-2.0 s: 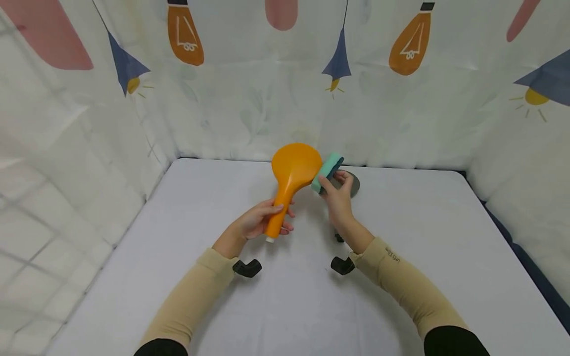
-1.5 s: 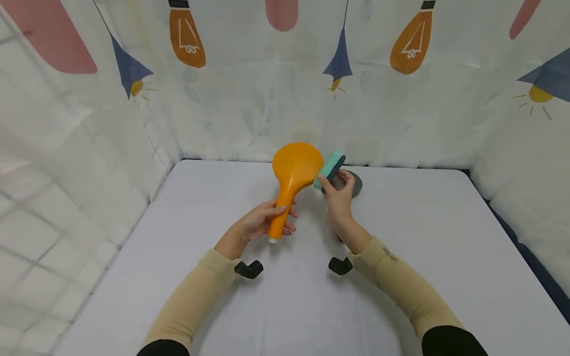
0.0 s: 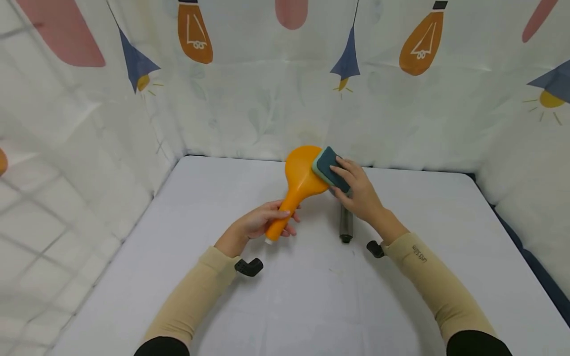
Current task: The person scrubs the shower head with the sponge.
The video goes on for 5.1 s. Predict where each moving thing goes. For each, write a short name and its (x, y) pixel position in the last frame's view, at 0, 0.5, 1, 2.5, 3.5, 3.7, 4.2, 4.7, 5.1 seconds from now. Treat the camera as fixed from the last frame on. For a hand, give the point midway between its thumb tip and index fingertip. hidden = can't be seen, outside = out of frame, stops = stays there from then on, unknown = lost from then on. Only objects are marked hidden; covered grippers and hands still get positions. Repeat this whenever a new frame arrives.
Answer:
orange shower head: (299, 185) (302, 189) (300, 192) (301, 190) (294, 184) (292, 182) (291, 182) (299, 188) (304, 197)
green sponge: (331, 170) (335, 173) (323, 178) (331, 168) (332, 167) (317, 174) (315, 175) (323, 172) (315, 176)
left hand: (286, 213) (287, 217) (286, 219) (289, 217) (285, 206) (284, 203) (285, 204) (290, 215) (292, 223)
right hand: (323, 180) (326, 184) (316, 188) (321, 176) (322, 175) (310, 184) (306, 185) (311, 182) (304, 188)

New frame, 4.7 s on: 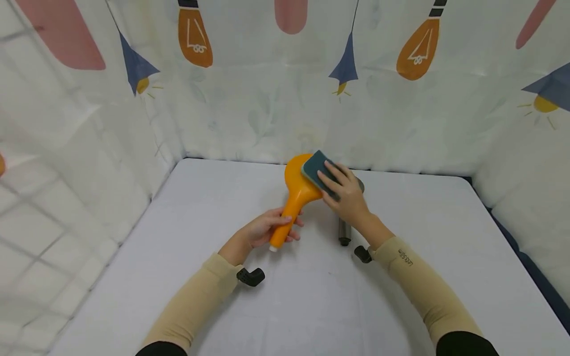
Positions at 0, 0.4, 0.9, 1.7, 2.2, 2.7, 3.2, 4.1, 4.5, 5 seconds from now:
orange shower head: (297, 191) (303, 200) (300, 202) (305, 196) (293, 204) (301, 189) (294, 205) (300, 192) (297, 196) (297, 197)
green sponge: (322, 174) (313, 178) (305, 180) (313, 159) (290, 177) (328, 155) (287, 178) (318, 166) (310, 180) (313, 183)
right hand: (310, 184) (303, 190) (295, 195) (302, 166) (282, 185) (318, 153) (277, 190) (308, 177) (304, 194) (307, 194)

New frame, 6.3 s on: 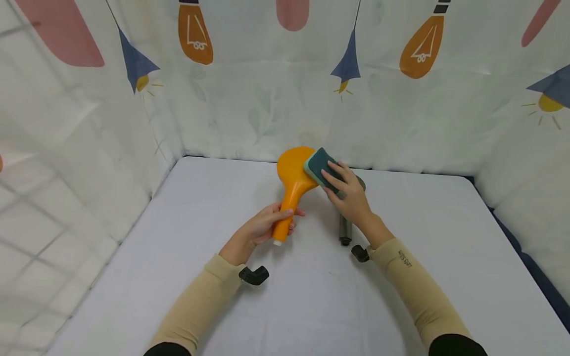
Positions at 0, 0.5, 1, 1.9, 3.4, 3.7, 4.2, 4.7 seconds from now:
green sponge: (324, 170) (326, 166) (322, 161) (323, 162) (316, 165) (316, 164) (313, 161) (297, 170)
right hand: (316, 181) (317, 176) (313, 172) (314, 170) (307, 178) (306, 177) (305, 173) (288, 184)

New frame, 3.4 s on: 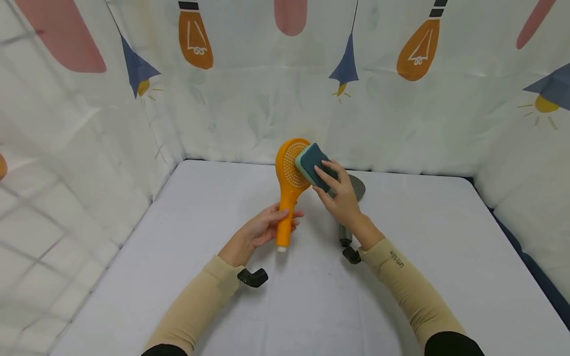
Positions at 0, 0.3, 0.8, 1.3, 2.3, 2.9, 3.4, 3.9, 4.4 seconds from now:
orange shower head: (290, 184) (293, 184) (291, 188) (289, 194) (293, 199) (296, 198) (297, 201) (290, 206) (289, 211)
green sponge: (315, 167) (315, 166) (312, 163) (296, 171) (304, 166) (315, 162) (307, 161) (288, 183) (286, 188)
left hand: (285, 207) (287, 209) (286, 215) (287, 216) (286, 224) stops
right hand: (306, 179) (306, 178) (304, 174) (288, 186) (292, 177) (300, 172) (296, 170) (281, 192) (280, 196)

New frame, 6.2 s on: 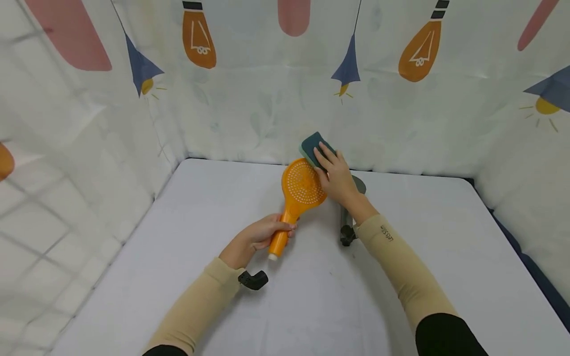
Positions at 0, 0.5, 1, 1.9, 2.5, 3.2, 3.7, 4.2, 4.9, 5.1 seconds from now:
orange shower head: (297, 199) (284, 210) (287, 201) (288, 190) (290, 177) (286, 191) (290, 178) (292, 195) (300, 200) (299, 202)
green sponge: (318, 153) (286, 190) (298, 186) (328, 174) (296, 200) (308, 187) (294, 201) (322, 176) (324, 159) (311, 160)
left hand: (288, 227) (283, 219) (284, 217) (278, 220) (281, 217) (282, 218) (283, 218) (285, 225) (290, 231) (291, 231)
right hand: (304, 160) (278, 203) (291, 198) (317, 187) (289, 212) (301, 201) (286, 213) (314, 185) (310, 165) (298, 167)

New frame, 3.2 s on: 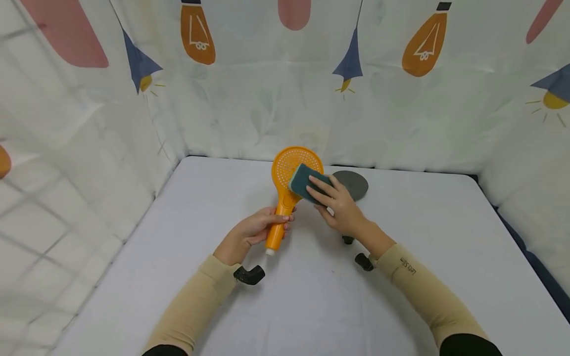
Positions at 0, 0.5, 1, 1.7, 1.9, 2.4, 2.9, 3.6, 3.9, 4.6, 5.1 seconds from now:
orange shower head: (287, 189) (291, 176) (293, 193) (301, 198) (301, 200) (298, 199) (296, 196) (290, 187) (290, 186) stops
green sponge: (310, 185) (296, 200) (324, 174) (326, 156) (312, 158) (319, 154) (315, 158) (325, 171) (320, 178) (332, 170) (327, 177)
left hand: (283, 217) (285, 216) (286, 223) (291, 230) (292, 230) (289, 230) (287, 225) (283, 217) (282, 216) (281, 214) (279, 212)
right hand: (302, 199) (287, 212) (315, 183) (312, 163) (299, 165) (305, 158) (302, 165) (313, 180) (312, 188) (323, 183) (319, 190)

